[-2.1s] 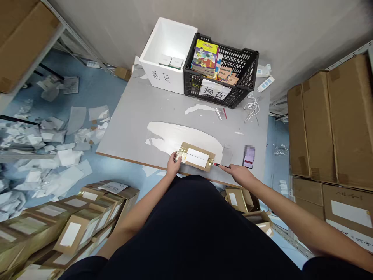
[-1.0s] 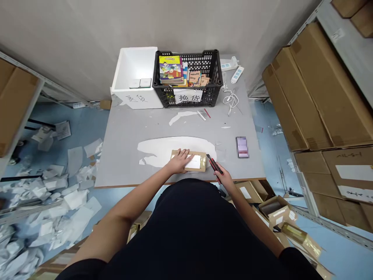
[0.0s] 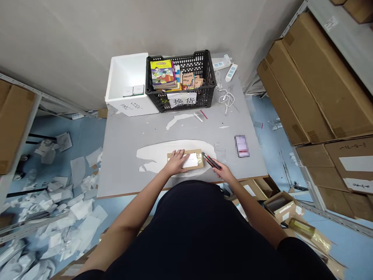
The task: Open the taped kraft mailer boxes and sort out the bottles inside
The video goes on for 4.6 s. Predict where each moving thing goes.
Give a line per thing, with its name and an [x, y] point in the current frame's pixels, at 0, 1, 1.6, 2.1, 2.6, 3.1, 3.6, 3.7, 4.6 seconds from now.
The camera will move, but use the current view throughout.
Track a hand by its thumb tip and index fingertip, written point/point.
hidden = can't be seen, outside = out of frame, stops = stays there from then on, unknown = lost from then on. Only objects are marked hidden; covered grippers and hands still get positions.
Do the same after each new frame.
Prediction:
red and black utility knife: [212, 162] [213, 168] [211, 176] [214, 161] [212, 163] [212, 169] [213, 171] [218, 167] [204, 149]
right hand: [213, 169]/[212, 158] [215, 176]/[214, 165] [214, 184]/[211, 173] [215, 168]/[215, 158] [213, 170]/[213, 160] [214, 177]/[212, 165] [214, 178]/[215, 168] [216, 174]/[220, 166] [202, 154]/[203, 151]

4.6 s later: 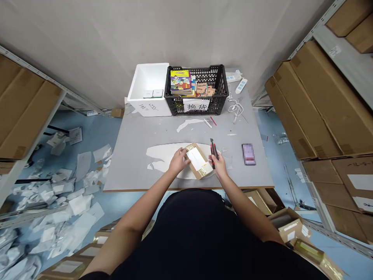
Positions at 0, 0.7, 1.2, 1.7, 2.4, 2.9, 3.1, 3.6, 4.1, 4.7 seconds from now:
red and black utility knife: [214, 152] [222, 154] [228, 171] [232, 172] [232, 175] [232, 178] [230, 182] [240, 176] [234, 162] [219, 161]
left hand: [189, 160]/[187, 149] [187, 174]/[184, 158] [195, 175]/[199, 157] [195, 175]/[199, 157] [196, 175]/[199, 157] [195, 175]/[199, 157] [195, 175]/[199, 157] [197, 173]/[199, 157] [187, 176]/[193, 168] [186, 174]/[192, 168]
right hand: [212, 155]/[213, 153] [219, 156]/[218, 153] [220, 175]/[221, 167] [223, 176]/[223, 166] [222, 181]/[221, 170] [223, 184]/[222, 173] [222, 187]/[221, 176] [233, 181]/[233, 175] [231, 164]/[232, 161] [200, 163]/[195, 157]

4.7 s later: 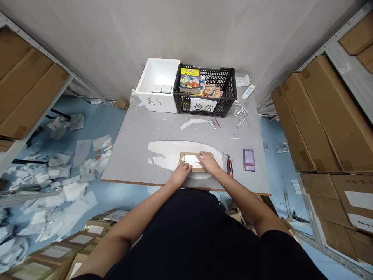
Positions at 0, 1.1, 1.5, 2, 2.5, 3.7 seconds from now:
kraft mailer box: [195, 162] [196, 161] [196, 161] [197, 161] [197, 159] [194, 145]
white and green bottle carton: hidden [195, 161] [195, 161] [195, 161] [189, 162] [192, 143]
left hand: [187, 172]/[193, 167] [189, 179]/[194, 175] [191, 169]/[193, 171] [182, 164]/[182, 165] [182, 168]/[180, 154] [179, 142]/[175, 133]
right hand: [201, 163]/[197, 156] [199, 147]/[199, 146] [199, 170]/[199, 170] [209, 168]/[209, 165] [200, 162]/[194, 157] [201, 150]/[198, 141]

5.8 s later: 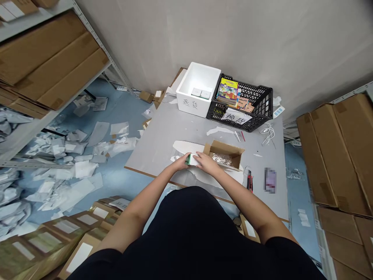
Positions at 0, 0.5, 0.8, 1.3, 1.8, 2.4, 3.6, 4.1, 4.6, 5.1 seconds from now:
cream bottle with steel lid: hidden hidden hidden hidden hidden [188, 160] [205, 152] [223, 162] [221, 162] [220, 169]
left hand: [191, 167]/[193, 155] [189, 168]/[186, 151] [190, 167]/[186, 151] [190, 164]/[186, 151] [191, 162]/[188, 150] [183, 157]/[182, 162] [195, 166]/[188, 150] [212, 182]/[212, 163] [216, 184]/[209, 161] [211, 181]/[218, 175]
right hand: [197, 166]/[192, 156] [192, 165]/[187, 158] [191, 166]/[184, 155] [195, 154]/[188, 145] [192, 156]/[187, 154] [190, 160]/[188, 157] [217, 154]/[218, 137] [239, 158]/[227, 145] [236, 161]/[225, 148] [237, 160]/[223, 151]

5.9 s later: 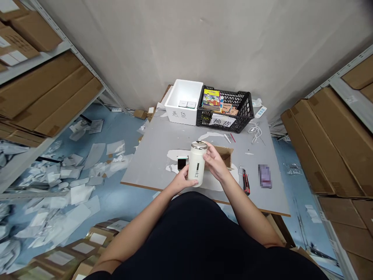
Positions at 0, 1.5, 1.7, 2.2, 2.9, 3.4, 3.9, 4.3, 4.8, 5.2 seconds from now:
cream bottle with steel lid: [197, 163] [179, 163] [178, 161] [181, 160] [183, 161] [181, 164] [182, 166] [182, 164] hidden hidden
left hand: [199, 182]/[197, 165] [177, 162]/[179, 158] [176, 161]/[180, 159] [176, 160]/[179, 158] [177, 160]/[180, 159] [179, 158]/[181, 160] [178, 159]/[180, 161] [177, 158]/[180, 157] [179, 163]/[181, 158] [181, 170]/[182, 166]
right hand: [204, 155]/[202, 142] [185, 170]/[184, 156] [184, 168]/[182, 155] [187, 166]/[183, 153] [189, 168]/[182, 155] [186, 171]/[178, 161] [186, 169]/[178, 164] [188, 163]/[187, 155] [186, 161]/[186, 157] [186, 169]/[185, 165]

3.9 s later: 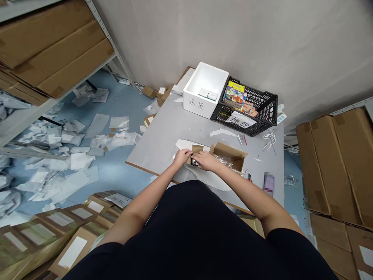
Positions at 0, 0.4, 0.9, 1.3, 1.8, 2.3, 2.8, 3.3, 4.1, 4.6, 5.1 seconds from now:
kraft mailer box: [228, 158] [228, 158] [228, 158] [228, 158] [228, 158] [228, 158] [228, 158] [228, 158] [228, 158] [225, 158] [223, 166]
white and green bottle carton: [195, 158] [196, 158] [197, 158] [196, 159] [195, 158] [191, 125] [195, 69] [194, 86] [194, 89] stops
left hand: [191, 153]/[192, 155] [191, 152]/[193, 151] [193, 158]/[195, 153] [192, 165]/[194, 161] [193, 163]/[191, 156] [186, 129]/[185, 122] [191, 66]/[194, 59] unknown
right hand: [199, 165]/[191, 158] [203, 160]/[202, 151] [201, 158]/[200, 152] [198, 165]/[197, 160] [199, 163]/[199, 156] [194, 129]/[195, 122] [197, 66]/[198, 64] [196, 88]/[195, 88] [227, 125]/[226, 122] [237, 168]/[241, 166] unknown

